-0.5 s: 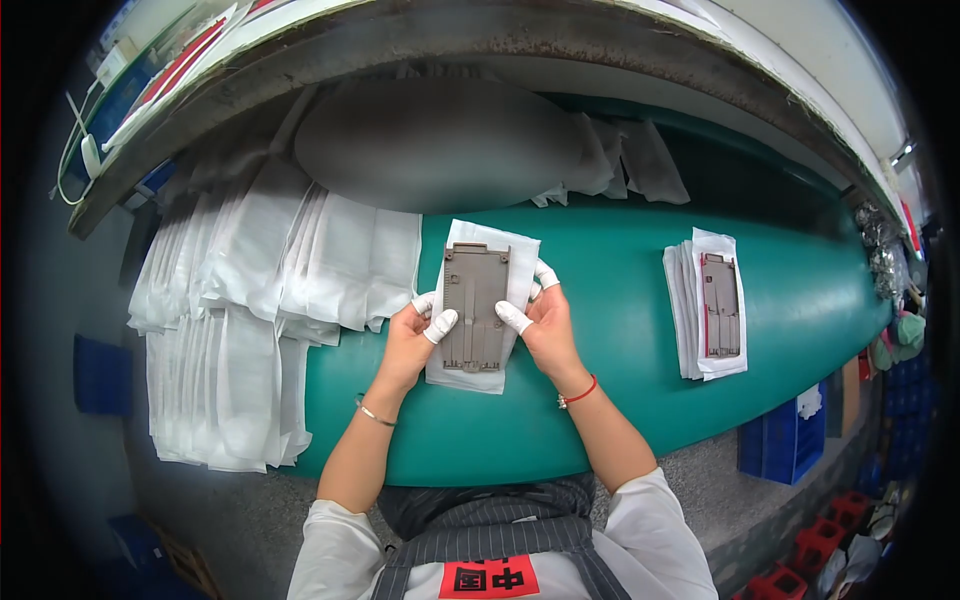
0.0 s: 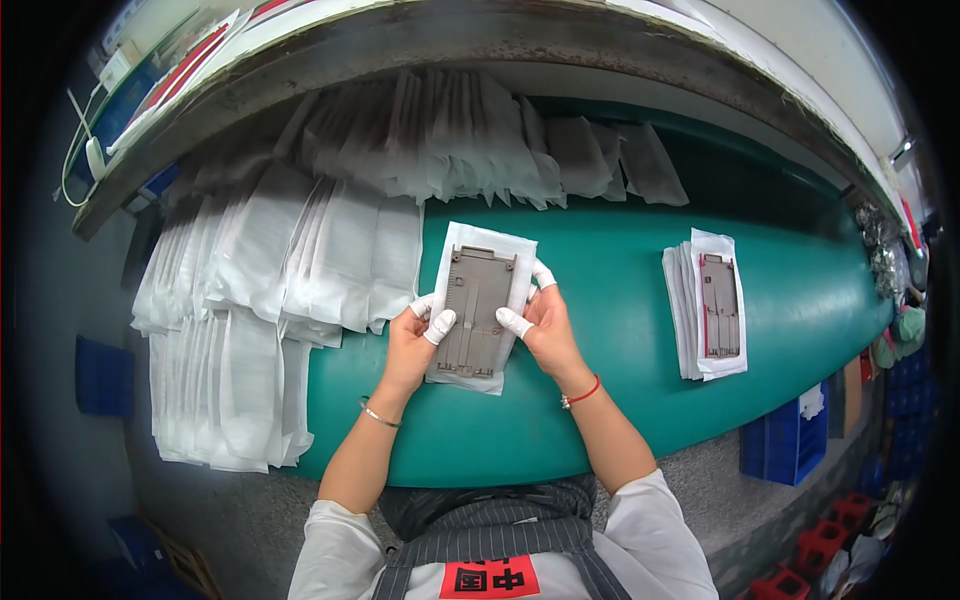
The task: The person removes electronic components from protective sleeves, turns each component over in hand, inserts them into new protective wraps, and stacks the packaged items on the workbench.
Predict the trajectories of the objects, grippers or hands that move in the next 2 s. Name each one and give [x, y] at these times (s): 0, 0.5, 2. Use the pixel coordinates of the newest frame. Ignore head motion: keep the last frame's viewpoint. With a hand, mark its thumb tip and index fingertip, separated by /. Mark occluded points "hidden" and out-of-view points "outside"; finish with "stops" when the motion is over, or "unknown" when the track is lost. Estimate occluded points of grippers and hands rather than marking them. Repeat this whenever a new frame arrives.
gray plastic component on white sleeve: [477, 310] [478, 312] [726, 309]
right hand: [499, 315]/[517, 255] [501, 312]/[519, 254] [732, 296]/[761, 269]

